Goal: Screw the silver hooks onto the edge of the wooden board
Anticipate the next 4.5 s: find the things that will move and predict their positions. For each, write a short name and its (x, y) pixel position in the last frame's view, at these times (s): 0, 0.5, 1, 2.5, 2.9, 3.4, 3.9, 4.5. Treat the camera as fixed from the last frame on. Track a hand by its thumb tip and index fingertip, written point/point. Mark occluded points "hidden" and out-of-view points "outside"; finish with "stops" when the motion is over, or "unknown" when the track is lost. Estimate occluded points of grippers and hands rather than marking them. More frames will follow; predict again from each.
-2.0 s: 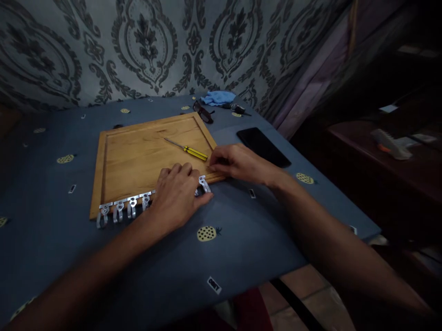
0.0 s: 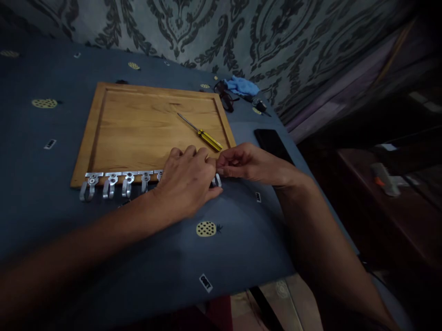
yellow and black screwdriver: (202, 134) (202, 134) (202, 134) (248, 125) (250, 128) (268, 126) (260, 132) (255, 135)
right hand: (213, 178)/(220, 176) (213, 178)/(222, 178) (210, 176)/(223, 176) (265, 113)/(265, 118) (236, 131)/(240, 137) (250, 128)/(247, 142) (242, 133)/(240, 147) (231, 141)/(235, 148)

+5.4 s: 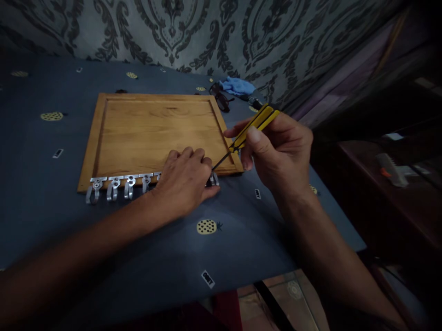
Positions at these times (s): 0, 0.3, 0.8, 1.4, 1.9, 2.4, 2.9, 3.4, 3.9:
yellow and black screwdriver: (246, 136) (248, 137) (250, 141) (249, 141) (249, 141) (247, 142) (244, 141) (245, 142) (261, 138)
left hand: (216, 184)/(205, 169) (216, 184)/(205, 169) (217, 184)/(205, 170) (216, 184)/(205, 170) (217, 184)/(204, 169) (216, 183)/(205, 170) (217, 184)/(205, 169) (217, 187)/(205, 168) (289, 115)/(280, 118)
right hand: (245, 126)/(235, 128) (249, 128)/(241, 116) (249, 135)/(247, 126) (240, 143)/(247, 133) (224, 149)/(246, 141) (224, 147)/(233, 141) (220, 151)/(227, 147) (218, 154)/(227, 149) (227, 154)/(237, 154)

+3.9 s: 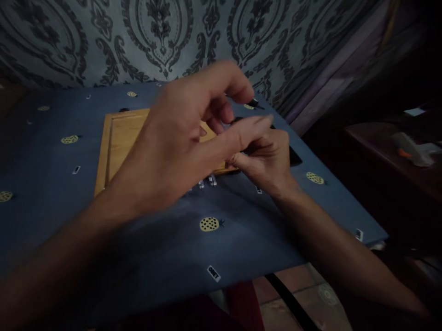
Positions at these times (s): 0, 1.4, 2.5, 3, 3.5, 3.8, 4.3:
yellow and black screwdriver: (238, 138) (224, 127) (233, 135) (231, 145) (226, 146) (224, 147) (206, 142)
left hand: (250, 118)/(246, 120) (257, 121)/(248, 135) (265, 127)/(259, 144) (261, 117)/(255, 139) (284, 59)/(255, 114) (303, 62)/(280, 114) (238, 53)/(238, 93)
right hand: (209, 155)/(223, 154) (209, 193)/(206, 174) (208, 190)/(207, 175) (208, 188)/(205, 175) (209, 189)/(206, 175) (208, 189)/(205, 174) (208, 189)/(203, 171)

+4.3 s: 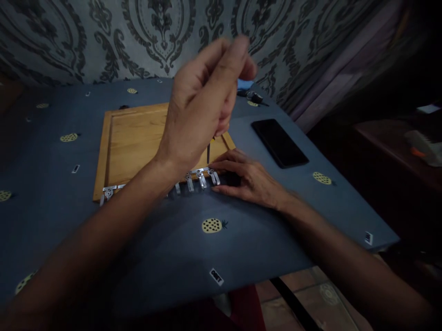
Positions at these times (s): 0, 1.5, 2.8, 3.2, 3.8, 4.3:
yellow and black screwdriver: (211, 140) hidden hidden (222, 129) (219, 126) (225, 119)
left hand: (249, 40)/(248, 85) (244, 99)/(255, 93) unknown

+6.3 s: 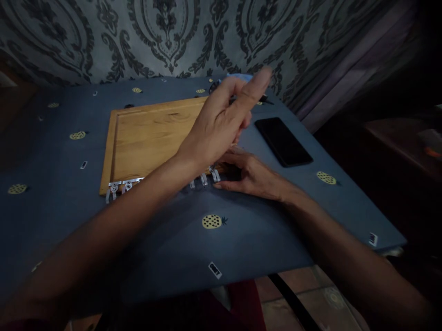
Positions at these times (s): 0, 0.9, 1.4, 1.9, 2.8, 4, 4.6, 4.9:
left hand: (272, 72)/(256, 106) (292, 9)/(267, 102) (268, 39)/(262, 106) (273, 52)/(262, 117) (293, 71)/(277, 109) (275, 32)/(265, 106) (288, 69)/(257, 109) (301, 50)/(273, 112)

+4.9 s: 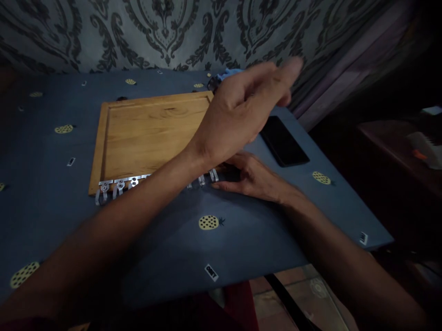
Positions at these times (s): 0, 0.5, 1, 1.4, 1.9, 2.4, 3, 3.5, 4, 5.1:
left hand: (316, 39)/(280, 110) (398, 61)/(296, 133) (293, 61)/(287, 104) (293, 65)/(285, 101) (288, 59)/(269, 101) (307, 58)/(275, 109) (310, 22)/(284, 106) (289, 18)/(271, 92) (298, 27)/(266, 107) (282, 51)/(257, 104)

